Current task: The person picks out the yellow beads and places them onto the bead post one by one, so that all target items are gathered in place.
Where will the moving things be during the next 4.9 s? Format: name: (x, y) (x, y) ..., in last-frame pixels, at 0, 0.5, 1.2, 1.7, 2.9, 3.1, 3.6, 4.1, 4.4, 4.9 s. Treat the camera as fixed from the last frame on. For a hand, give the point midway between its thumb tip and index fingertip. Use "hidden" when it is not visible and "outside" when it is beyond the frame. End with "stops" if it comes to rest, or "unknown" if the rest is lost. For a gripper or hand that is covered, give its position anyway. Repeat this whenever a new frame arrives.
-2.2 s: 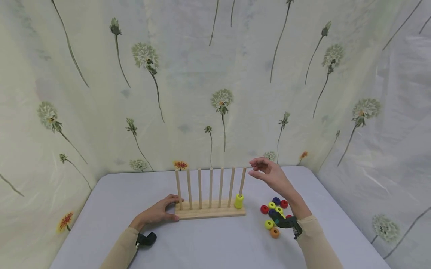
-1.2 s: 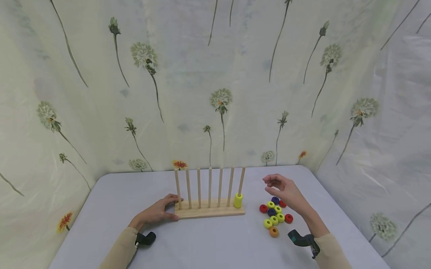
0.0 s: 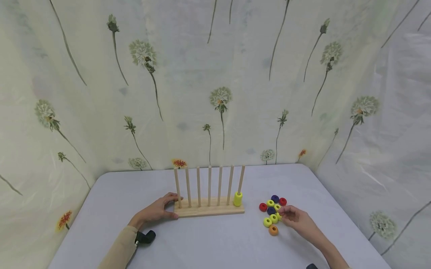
yellow bead: (279, 216) (279, 216) (279, 216) (279, 216) (279, 215) (279, 215) (280, 214) (280, 211) (277, 209) (269, 206)
right hand: (285, 213) (287, 218) (291, 218) (288, 213) (284, 213) (285, 212) (286, 211) (286, 208) (282, 205) (273, 202)

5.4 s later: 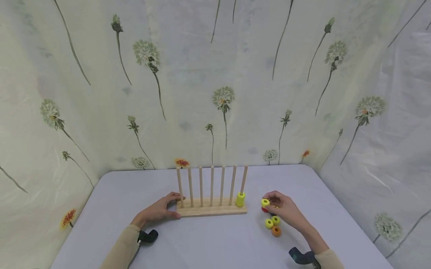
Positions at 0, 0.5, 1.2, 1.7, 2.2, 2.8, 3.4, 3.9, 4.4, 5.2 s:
yellow bead: (265, 203) (263, 197) (259, 178) (255, 167) (251, 164) (248, 162) (247, 164) (241, 193) stops
right hand: (270, 199) (268, 194) (264, 175) (261, 166) (258, 162) (254, 162) (253, 163) (253, 164) (252, 164) (257, 164)

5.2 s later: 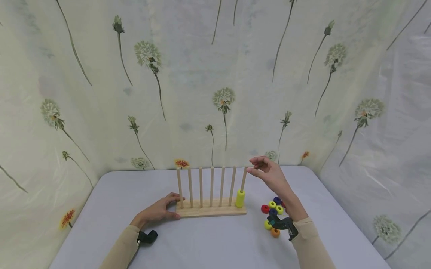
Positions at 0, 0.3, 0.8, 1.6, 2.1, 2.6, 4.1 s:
right hand: (256, 165) (260, 167) (270, 175) (280, 188) (284, 199) (283, 210) (280, 217)

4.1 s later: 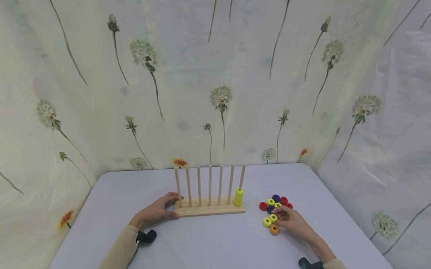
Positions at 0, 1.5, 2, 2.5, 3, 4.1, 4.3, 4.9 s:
yellow bead: (273, 218) (274, 213) (270, 211) (263, 209) (258, 205) (257, 184) (256, 180) (255, 173)
right hand: (279, 215) (280, 210) (276, 207) (268, 205) (264, 201) (263, 182) (262, 179) (261, 172)

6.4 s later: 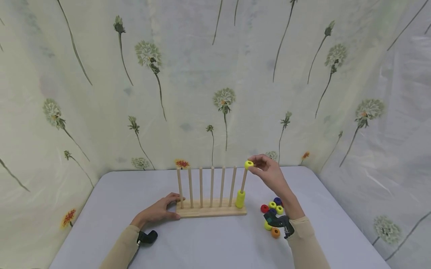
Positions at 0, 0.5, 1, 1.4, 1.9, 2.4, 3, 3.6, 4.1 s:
yellow bead: (249, 164) (248, 163) (247, 165) (245, 175) (242, 190) stops
right hand: (256, 163) (255, 162) (254, 164) (253, 164) (253, 165) (254, 165) (258, 170) (265, 182) (269, 192)

